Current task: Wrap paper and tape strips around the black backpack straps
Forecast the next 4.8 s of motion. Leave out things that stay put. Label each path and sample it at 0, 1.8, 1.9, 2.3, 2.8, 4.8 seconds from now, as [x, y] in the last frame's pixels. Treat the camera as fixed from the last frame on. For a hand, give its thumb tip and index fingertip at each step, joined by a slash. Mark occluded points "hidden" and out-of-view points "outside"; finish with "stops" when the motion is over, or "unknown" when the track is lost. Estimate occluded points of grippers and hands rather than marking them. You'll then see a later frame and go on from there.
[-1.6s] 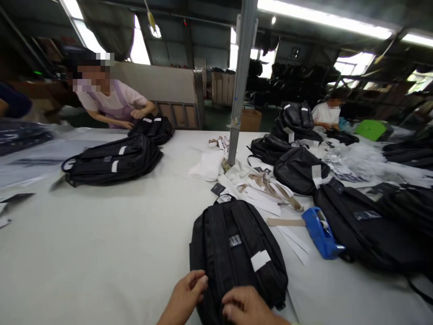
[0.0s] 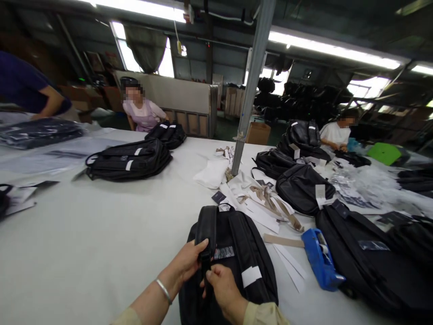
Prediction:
black backpack: [229, 266] [224, 277] [224, 277] [225, 275] [227, 273] [230, 259]
white and brown paper strip: [283, 241] [283, 241] [283, 241] [283, 241] [283, 241] [260, 226]
right hand: [205, 268]/[204, 275] [200, 267]/[206, 266] [199, 270]/[206, 263] [202, 275]/[211, 269] [204, 253]/[201, 256] [267, 237]/[271, 240]

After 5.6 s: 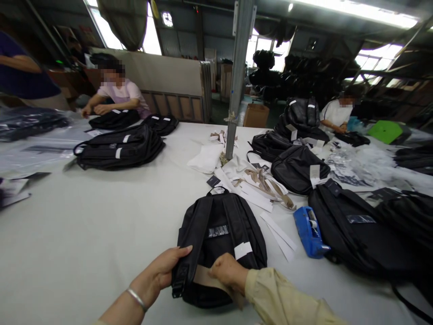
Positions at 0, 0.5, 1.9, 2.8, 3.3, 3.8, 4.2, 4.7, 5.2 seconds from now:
white and brown paper strip: [211, 279] [193, 256] [190, 255] [191, 251] [196, 248] [201, 245] [199, 249] [198, 253] [195, 257]
left hand: [195, 250]/[195, 254] [197, 258]/[197, 263] [189, 253]/[192, 264] [195, 251]/[196, 257] unknown
right hand: [206, 274]/[209, 276] [194, 252]/[196, 255] [183, 251]/[176, 250] [200, 258]/[195, 257] [317, 221]/[318, 218] [261, 237]/[256, 234] [200, 254]/[185, 256] [192, 248]/[185, 255] [187, 249]/[186, 253]

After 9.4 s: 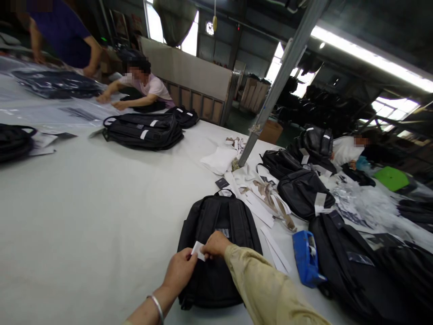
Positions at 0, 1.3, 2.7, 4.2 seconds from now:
black backpack: [218, 251] [222, 247] [221, 241] [219, 225]
white and brown paper strip: [200, 250] [201, 248] [203, 237] [200, 236]
left hand: [195, 252]/[199, 256] [205, 244]/[202, 249] [205, 276]/[201, 278] [199, 205]/[196, 205]
right hand: [203, 252]/[205, 256] [204, 245]/[209, 252] [245, 266]/[243, 268] [242, 205]/[243, 202]

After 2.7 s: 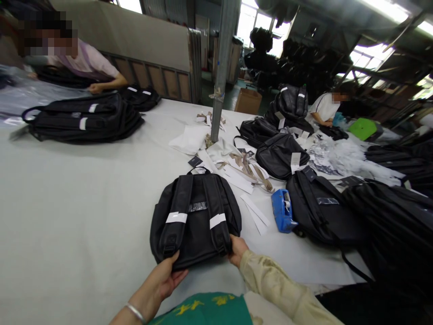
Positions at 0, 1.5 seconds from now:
black backpack: [196, 217] [193, 204]
left hand: [183, 250]/[180, 252] [166, 188]/[165, 190]
right hand: [223, 232]/[222, 234] [216, 180]/[218, 177]

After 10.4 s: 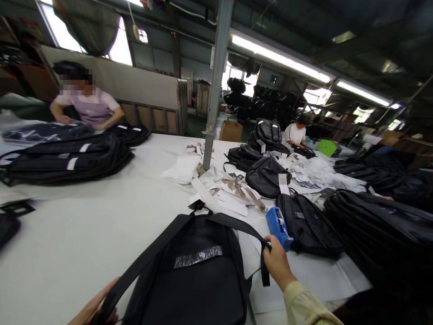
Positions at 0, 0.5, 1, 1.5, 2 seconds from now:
black backpack: [193, 271] [199, 255] [198, 239] [197, 219] [200, 221]
right hand: [265, 246]/[262, 239] [263, 239]/[253, 243] [231, 218]/[229, 217] [206, 210]/[203, 204] [206, 207]/[209, 210]

